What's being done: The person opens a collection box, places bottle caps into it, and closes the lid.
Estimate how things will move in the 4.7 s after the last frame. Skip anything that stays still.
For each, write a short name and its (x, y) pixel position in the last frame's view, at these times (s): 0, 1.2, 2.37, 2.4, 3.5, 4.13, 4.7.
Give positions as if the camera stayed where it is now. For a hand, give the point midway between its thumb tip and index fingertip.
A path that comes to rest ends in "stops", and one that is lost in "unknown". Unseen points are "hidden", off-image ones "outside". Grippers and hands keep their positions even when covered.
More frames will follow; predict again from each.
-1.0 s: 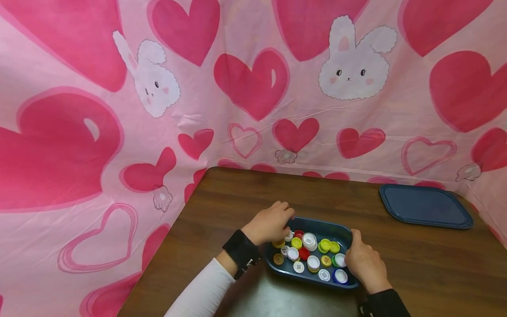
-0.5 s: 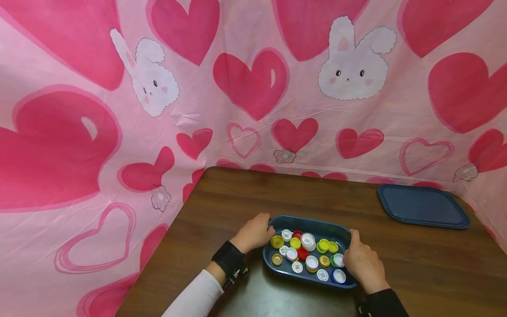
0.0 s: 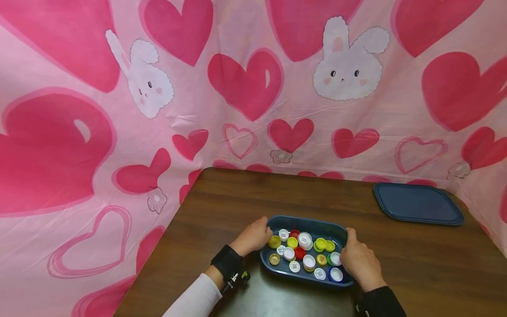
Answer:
blue plastic box lid: (418, 203) (417, 204) (429, 195) (428, 195) (397, 187) (338, 198) (314, 228)
left hand: (266, 229) (266, 231) (267, 232) (267, 232) (268, 228) (278, 192) (269, 206)
right hand: (345, 244) (394, 217) (434, 201) (435, 200) (432, 217) (377, 222) (359, 221)

